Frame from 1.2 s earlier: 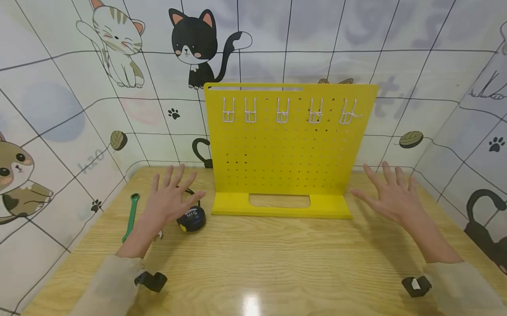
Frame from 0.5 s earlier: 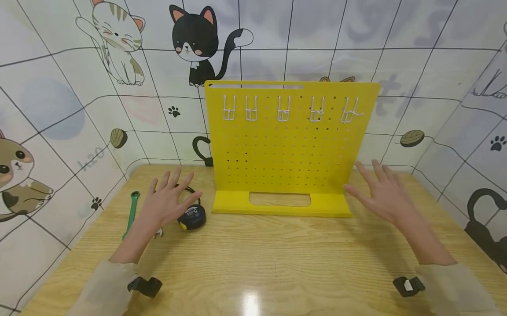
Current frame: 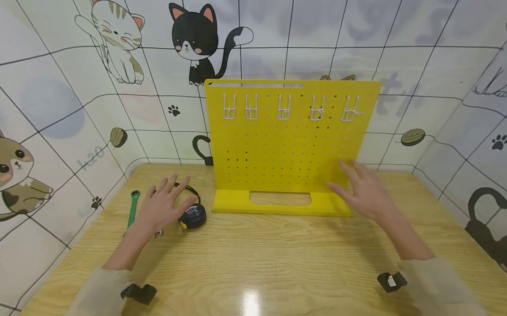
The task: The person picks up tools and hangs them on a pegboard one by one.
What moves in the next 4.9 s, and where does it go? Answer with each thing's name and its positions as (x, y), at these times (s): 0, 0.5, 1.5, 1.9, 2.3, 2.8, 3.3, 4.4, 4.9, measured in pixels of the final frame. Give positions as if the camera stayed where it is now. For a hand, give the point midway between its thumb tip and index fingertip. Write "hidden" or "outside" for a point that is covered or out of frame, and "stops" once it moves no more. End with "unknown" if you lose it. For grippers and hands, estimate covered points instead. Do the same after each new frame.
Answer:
left hand: (195, 188) (194, 192) (200, 212) (198, 217) (198, 221) stops
right hand: (338, 172) (322, 171) (280, 179) (261, 180) (241, 184) (215, 193) (206, 199) (197, 200) (196, 191)

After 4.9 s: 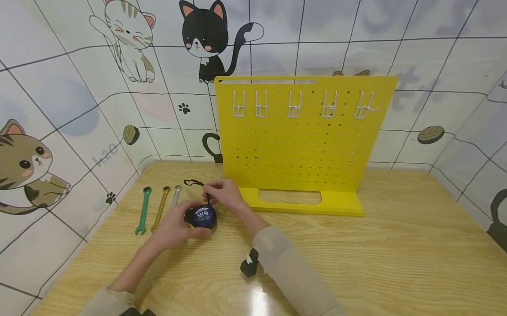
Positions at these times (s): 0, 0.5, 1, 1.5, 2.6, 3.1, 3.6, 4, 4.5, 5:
dark blue tape measure with strap: (203, 216) (205, 212) (208, 205) (212, 197) (230, 186) (237, 184) (242, 183) (242, 181) (240, 180) (238, 179)
left hand: (209, 218) (211, 213) (213, 207) (218, 200) (236, 189) (242, 187) (248, 185) (248, 183) (246, 181) (242, 180)
right hand: (206, 189) (208, 181) (210, 172) (218, 164) (240, 151) (250, 148) (257, 147) (255, 145) (251, 145) (245, 146)

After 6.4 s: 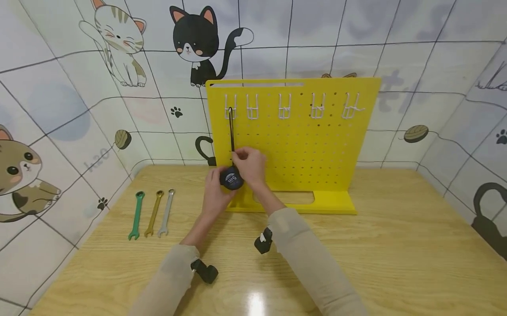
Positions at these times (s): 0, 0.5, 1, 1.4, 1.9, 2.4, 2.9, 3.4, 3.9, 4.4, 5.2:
silver wrench: (167, 213) (167, 213) (167, 213) (167, 213) (167, 213) (167, 213) (167, 213) (167, 213) (168, 213) (178, 212) (186, 216)
left hand: (235, 178) (235, 178) (233, 174) (225, 176) (217, 181) (201, 189) (183, 200) (172, 211) (168, 220) (172, 228) (186, 229)
right hand: (235, 153) (235, 154) (237, 153) (237, 152) (236, 157) (230, 163) (223, 171) (214, 180) (206, 185) (203, 189) (197, 204)

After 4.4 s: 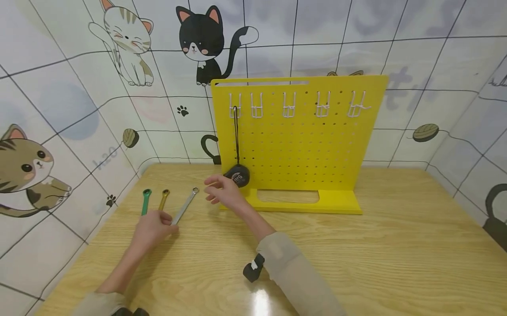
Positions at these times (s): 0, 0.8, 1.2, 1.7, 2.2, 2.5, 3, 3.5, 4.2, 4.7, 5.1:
silver wrench: (183, 210) (191, 213) (193, 215) (192, 210) (195, 203) (197, 196) (203, 186) (218, 174) (238, 161) (251, 148) (255, 142)
left hand: (177, 226) (191, 226) (194, 226) (202, 227) (207, 221) (209, 216) (215, 208) (228, 199) (245, 187) (258, 177) (263, 170)
right hand: (208, 187) (202, 202) (198, 208) (192, 201) (194, 195) (197, 189) (202, 180) (218, 169) (239, 155) (252, 142) (257, 135)

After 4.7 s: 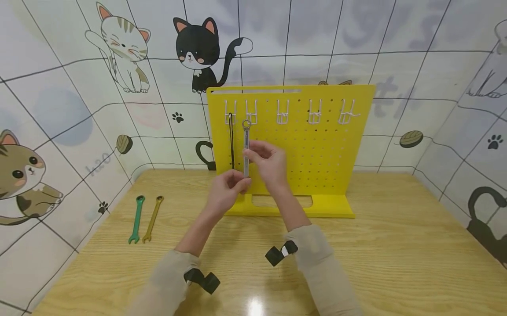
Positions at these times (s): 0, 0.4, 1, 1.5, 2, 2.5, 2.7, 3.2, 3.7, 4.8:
silver wrench: (246, 153) (250, 147) (252, 145) (252, 143) (251, 141) stops
left hand: (253, 181) (258, 175) (260, 170) (260, 167) (258, 165) (255, 164) (256, 164) (254, 166) (250, 171) (231, 188)
right hand: (247, 147) (252, 140) (253, 138) (253, 137) (253, 137) (252, 138) (253, 140) (256, 143) (258, 149) (245, 163)

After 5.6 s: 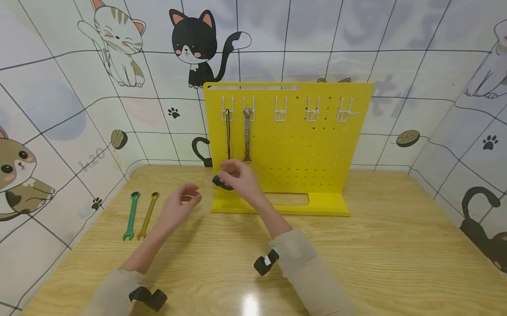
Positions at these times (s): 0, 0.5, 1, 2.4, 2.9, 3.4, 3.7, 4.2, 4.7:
gold wrench: (148, 215) (148, 215) (148, 215) (152, 214) (158, 212) (171, 214) (174, 210) (178, 201) (186, 187)
left hand: (202, 192) (186, 198) (172, 204) (148, 229) (158, 227) (171, 227) (175, 226) (182, 220) (191, 211)
right hand: (223, 170) (212, 179) (199, 191) (183, 201) (180, 206) (176, 212) (177, 210) (179, 197) (185, 184)

